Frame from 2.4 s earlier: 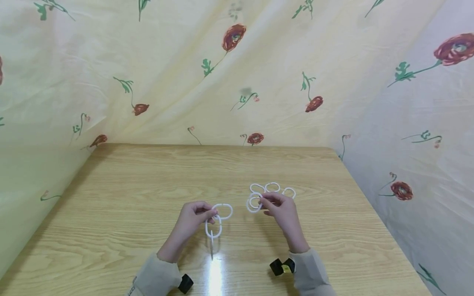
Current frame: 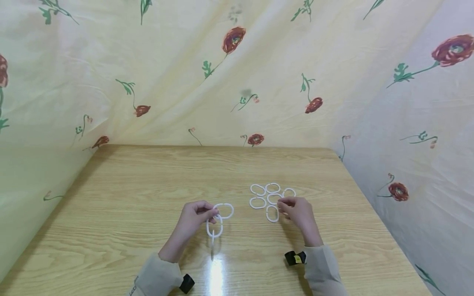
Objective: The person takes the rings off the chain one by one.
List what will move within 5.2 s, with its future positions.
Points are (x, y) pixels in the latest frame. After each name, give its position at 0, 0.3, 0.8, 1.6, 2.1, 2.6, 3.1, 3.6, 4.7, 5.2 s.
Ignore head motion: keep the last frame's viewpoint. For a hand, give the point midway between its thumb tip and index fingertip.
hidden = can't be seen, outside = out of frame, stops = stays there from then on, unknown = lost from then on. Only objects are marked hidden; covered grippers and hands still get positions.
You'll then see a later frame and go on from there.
white plastic ring: (224, 211) (225, 210) (225, 209) (226, 206) (228, 204) (233, 202) (235, 203) (236, 202) (233, 208) (233, 209)
white plastic ring: (215, 226) (216, 226) (216, 224) (221, 220) (225, 217) (225, 216) (227, 216) (223, 211) (221, 207) (220, 207)
white plastic ring: (213, 242) (214, 241) (214, 239) (218, 233) (223, 226) (219, 228) (222, 226) (220, 224) (218, 220) (218, 221)
right hand: (286, 203) (280, 202) (259, 206) (240, 208) (242, 205) (248, 203) (250, 203) (250, 205) (244, 212) (244, 214)

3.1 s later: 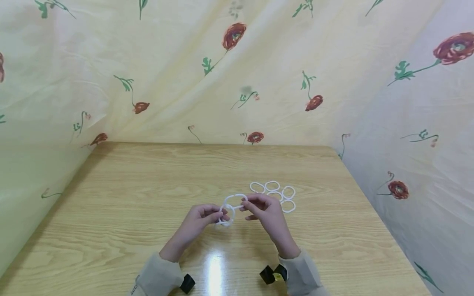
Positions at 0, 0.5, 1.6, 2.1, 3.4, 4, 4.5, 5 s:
white plastic ring: (236, 201) (236, 201) (233, 206) (233, 208) (242, 201) (248, 196) (247, 194) (244, 192)
white plastic ring: (227, 215) (223, 209) (221, 205) stops
left hand: (233, 213) (227, 210) (225, 208) stops
right hand: (250, 202) (250, 204) (245, 211) (244, 213) (252, 207) (261, 201) (260, 195) (257, 191)

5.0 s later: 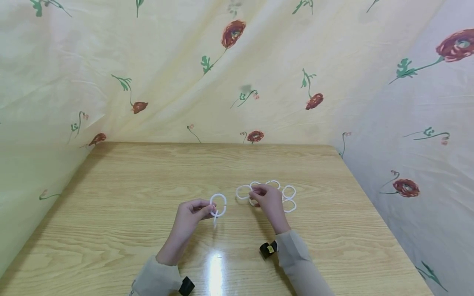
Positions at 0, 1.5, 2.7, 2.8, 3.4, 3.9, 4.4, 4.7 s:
white plastic ring: (218, 205) (218, 205) (218, 206) (219, 206) (220, 208) (223, 209) (223, 199) (224, 196)
left hand: (222, 206) (222, 208) (222, 207) (222, 207) (224, 209) (227, 210) (229, 213) (230, 214)
right hand: (257, 191) (255, 187) (247, 184) (245, 185) (231, 197) (232, 200) (235, 192) (236, 190)

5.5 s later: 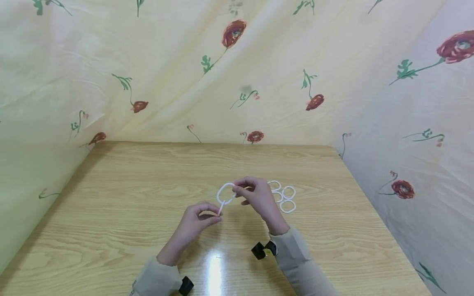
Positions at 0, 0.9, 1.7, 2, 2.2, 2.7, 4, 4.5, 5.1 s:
white plastic ring: (227, 193) (228, 194) (232, 192) (231, 193) (230, 193) (228, 196) (220, 194) (223, 194) (235, 187)
right hand: (240, 188) (242, 187) (246, 186) (245, 189) (245, 191) (242, 195) (235, 197) (237, 196) (250, 190)

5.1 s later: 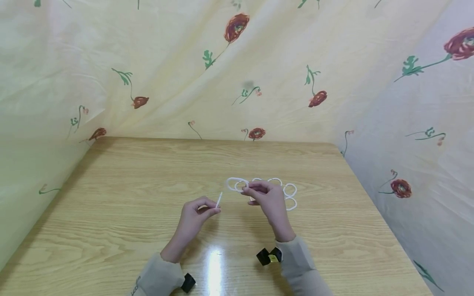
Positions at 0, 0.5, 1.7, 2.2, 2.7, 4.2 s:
white plastic ring: (237, 184) (248, 187) (254, 204) (253, 209) stops
white plastic ring: (218, 201) (217, 198) (233, 195) (236, 196) (238, 198) (240, 200)
left hand: (228, 209) (225, 206) (238, 195) (241, 194) (243, 196) (239, 191)
right hand: (252, 188) (263, 189) (268, 204) (267, 207) stops

